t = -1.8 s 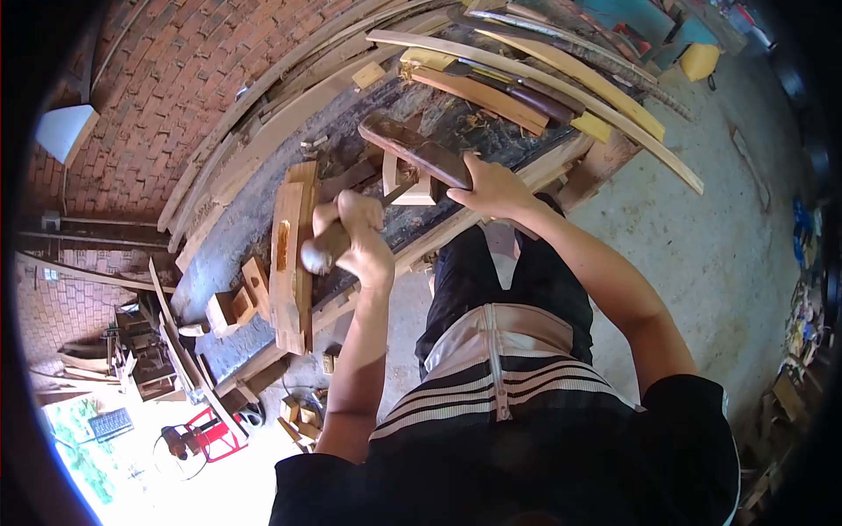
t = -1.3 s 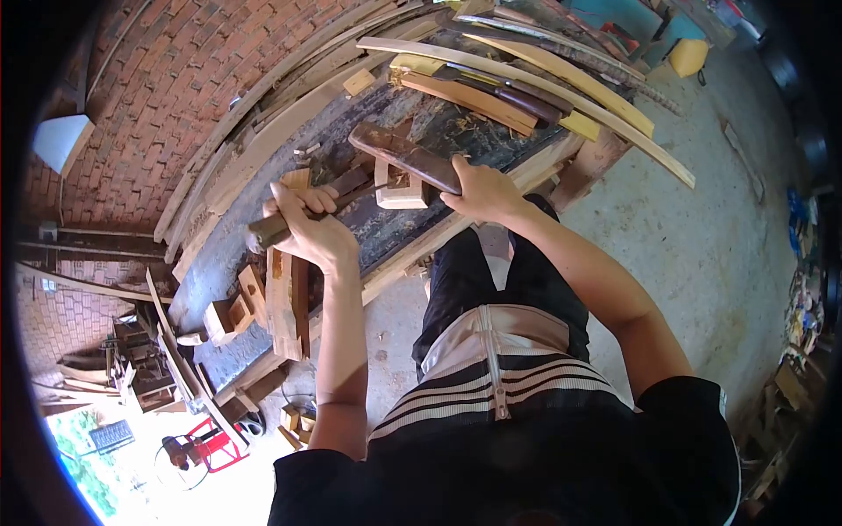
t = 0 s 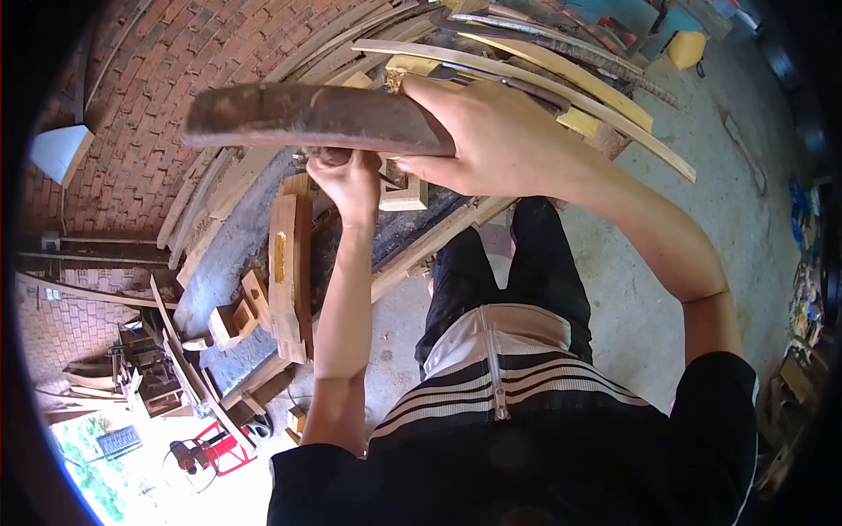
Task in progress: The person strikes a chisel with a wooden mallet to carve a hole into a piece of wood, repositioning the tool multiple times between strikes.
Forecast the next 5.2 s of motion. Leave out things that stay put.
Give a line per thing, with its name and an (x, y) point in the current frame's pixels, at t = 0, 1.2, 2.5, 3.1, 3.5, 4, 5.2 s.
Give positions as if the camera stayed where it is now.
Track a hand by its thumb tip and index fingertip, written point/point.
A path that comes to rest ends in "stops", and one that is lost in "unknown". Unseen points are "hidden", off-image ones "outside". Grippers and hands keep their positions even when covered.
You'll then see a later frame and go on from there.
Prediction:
dark wooden mallet club: (401, 126) (435, 180) (437, 183) (437, 184) (436, 185) (435, 185) (374, 165)
wooden-handled chisel: (345, 158) (350, 237) (328, 182) (324, 187) (336, 192) (337, 187) (328, 187)
left hand: (361, 123)/(355, 128) (328, 206)/(334, 229) (307, 139)/(309, 161) (300, 142)/(313, 170) (319, 146)/(327, 174) (330, 140)/(331, 172) (337, 154)/(325, 153)
right hand: (399, 158)/(400, 99) (442, 203)/(455, 172) (445, 207)/(458, 183) (443, 206)/(458, 179) (445, 207)/(460, 185) (444, 209)/(459, 181) (375, 193)/(392, 143)

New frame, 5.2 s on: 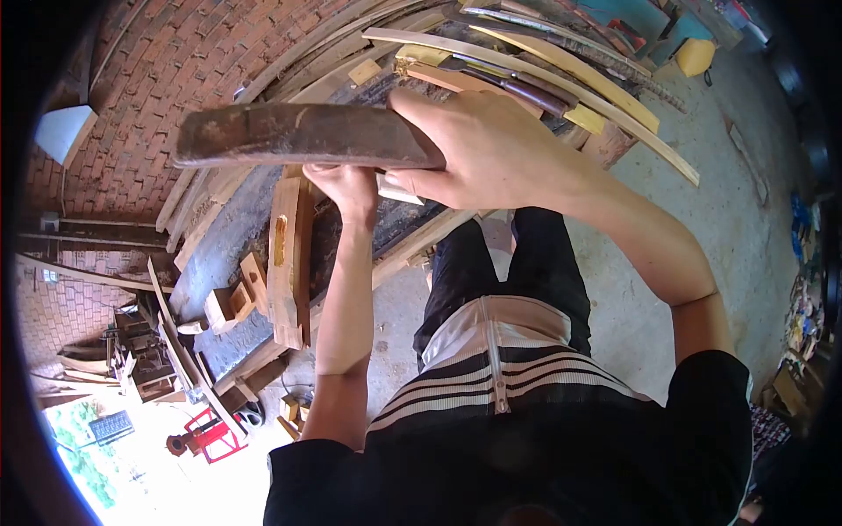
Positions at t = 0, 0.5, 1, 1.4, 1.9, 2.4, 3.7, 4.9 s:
dark wooden mallet club: (388, 141) (401, 119) (446, 164) (447, 165) (446, 165) (447, 166) (483, 101) (476, 162)
wooden-handled chisel: (335, 166) (343, 155) (322, 188) (319, 169) (343, 142) (354, 133) (422, 130) (300, 127)
left hand: (347, 133)/(335, 132) (361, 121)/(354, 127) (288, 156)/(298, 178) (263, 134)/(290, 163) (314, 105)/(325, 120) (355, 80)/(356, 113) (453, 111)/(435, 100) (279, 89)/(274, 108)
right hand: (388, 168)/(407, 121) (407, 169)/(418, 131) (450, 188)/(466, 170) (453, 189)/(469, 166) (453, 190)/(469, 161) (451, 191)/(468, 167) (514, 153)/(510, 121) (470, 182)/(483, 175)

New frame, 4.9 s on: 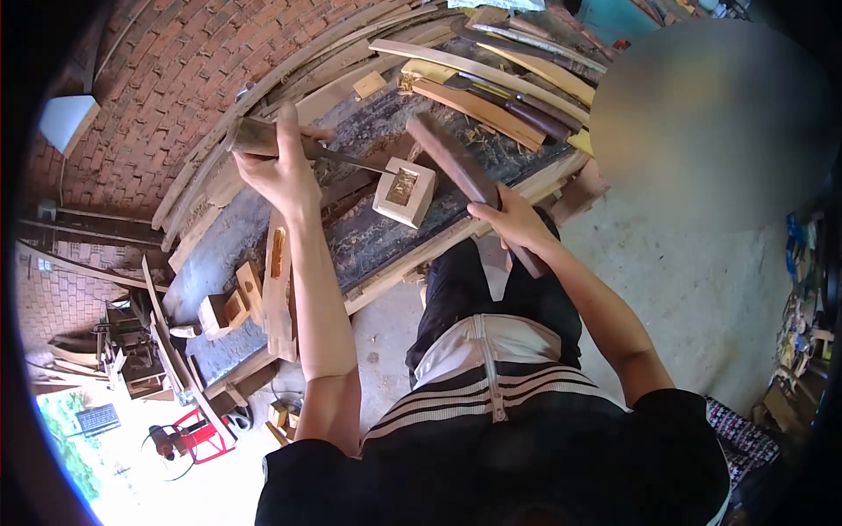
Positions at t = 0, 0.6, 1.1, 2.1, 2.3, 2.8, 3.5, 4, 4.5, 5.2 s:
dark wooden mallet club: (478, 187) (445, 193) (424, 125) (436, 157) (450, 193) stops
wooden-handled chisel: (305, 149) (331, 163) (326, 158) (311, 176) (307, 190) (310, 189) (314, 178) (332, 161) (339, 161) (359, 156)
left hand: (286, 108)/(279, 126) (300, 128)/(290, 140) (308, 110)/(288, 124) (281, 139)/(264, 152) (262, 165)/(255, 176) (246, 169)/(262, 180) (273, 127)/(274, 143) (280, 108)/(300, 130) (271, 124)/(312, 128) (323, 114)/(355, 121)
right hand: (471, 207)/(484, 199) (444, 216)/(461, 197) (404, 157)/(418, 138) (421, 184)/(440, 156) (448, 218)/(465, 193) (452, 217)/(471, 191) stops

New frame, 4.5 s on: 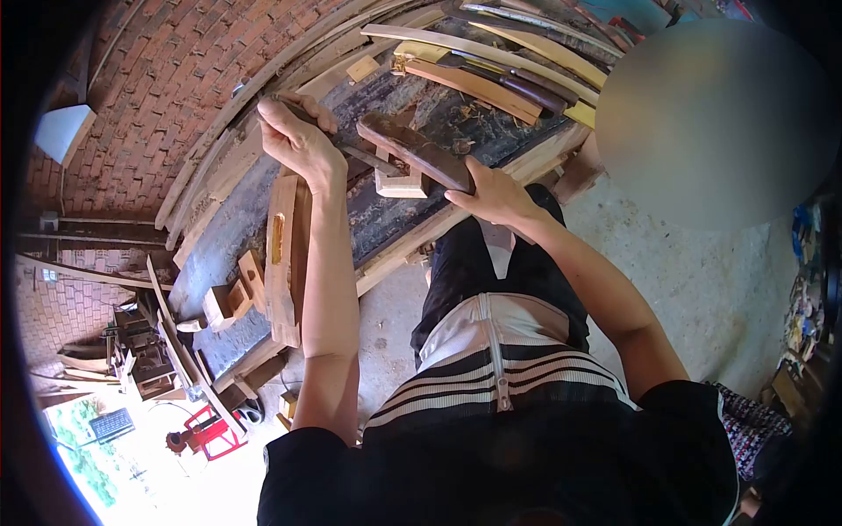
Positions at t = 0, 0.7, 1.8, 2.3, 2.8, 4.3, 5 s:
dark wooden mallet club: (447, 170) (449, 171) (391, 117) (448, 162) (449, 165) (448, 166) (458, 63)
wooden-handled chisel: (329, 135) (347, 128) (358, 145) (327, 168) (315, 153) (335, 130) (340, 114)
left hand: (260, 104)/(301, 106) (308, 89)/(343, 96) (366, 114)/(362, 120) (336, 128)/(335, 148) (276, 119)/(302, 141) (307, 72)/(321, 98) (342, 67)/(346, 89)
right hand: (451, 195)/(471, 171) (450, 195)/(470, 171) (405, 147)/(409, 90) (448, 180)/(465, 155) (453, 190)/(474, 163) (452, 192)/(472, 169) (423, 91)/(442, 73)

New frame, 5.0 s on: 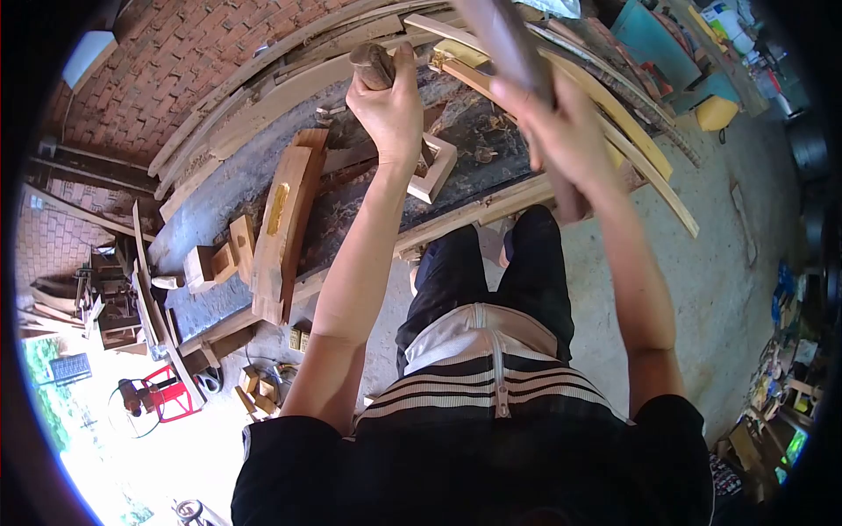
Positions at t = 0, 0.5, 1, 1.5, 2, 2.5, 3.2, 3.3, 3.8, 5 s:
dark wooden mallet club: (526, 79) (546, 47) (530, 105) (480, 175) (484, 176) (579, 52) (527, 105) (520, 131) (509, 148) (518, 139)
wooden-handled chisel: (388, 95) (415, 104) (464, 121) (346, 131) (376, 103) (439, 83) (384, 113) (364, 121) (371, 116) (347, 118)
left hand: (403, 49)/(401, 72) (445, 69)/(441, 81) (497, 100)/(484, 92) (321, 74)/(328, 104) (374, 45)/(373, 78) (468, 59)/(455, 64) (396, 61)/(389, 87) (355, 66)/(354, 93) (373, 62)/(365, 86) (301, 71)/(315, 78)
right hand: (492, 96)/(503, 83) (488, 96)/(505, 34) (536, 162)/(551, 112) (478, 197)/(495, 184) (479, 197)/(494, 189) (527, 73)/(538, 44) (518, 144)/(526, 116) (512, 163)/(516, 140) (503, 175)/(508, 161) (510, 167)/(516, 150)

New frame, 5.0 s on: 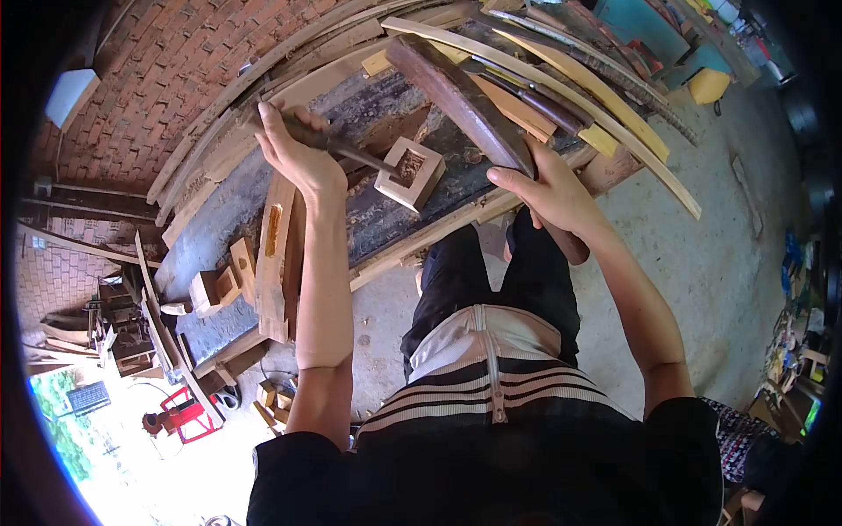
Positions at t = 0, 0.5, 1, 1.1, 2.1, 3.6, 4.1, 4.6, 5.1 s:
dark wooden mallet club: (500, 141) (505, 150) (524, 57) (529, 48) (488, 73) (470, 53) (540, 109) (540, 82) (480, 39)
wooden-handled chisel: (322, 141) (360, 102) (378, 77) (380, 78) (381, 111) (401, 105) (329, 142) (360, 116) (418, 108)
left hand: (270, 100)/(286, 104) (360, 51)/(344, 65) (391, 31)/(362, 41) (396, 30)/(362, 39) (390, 69)/(363, 71) (420, 65)/(397, 64) (307, 92)/(302, 108) (373, 62)/(356, 79) (449, 75)/(420, 63)
right hand: (493, 172)/(500, 151) (496, 178)/(509, 167) (476, 56)/(480, 48) outside (467, 107)/(484, 85) (451, 66)/(463, 27) (524, 131)/(526, 124) (516, 100)/(519, 93) (467, 76)/(468, 33)

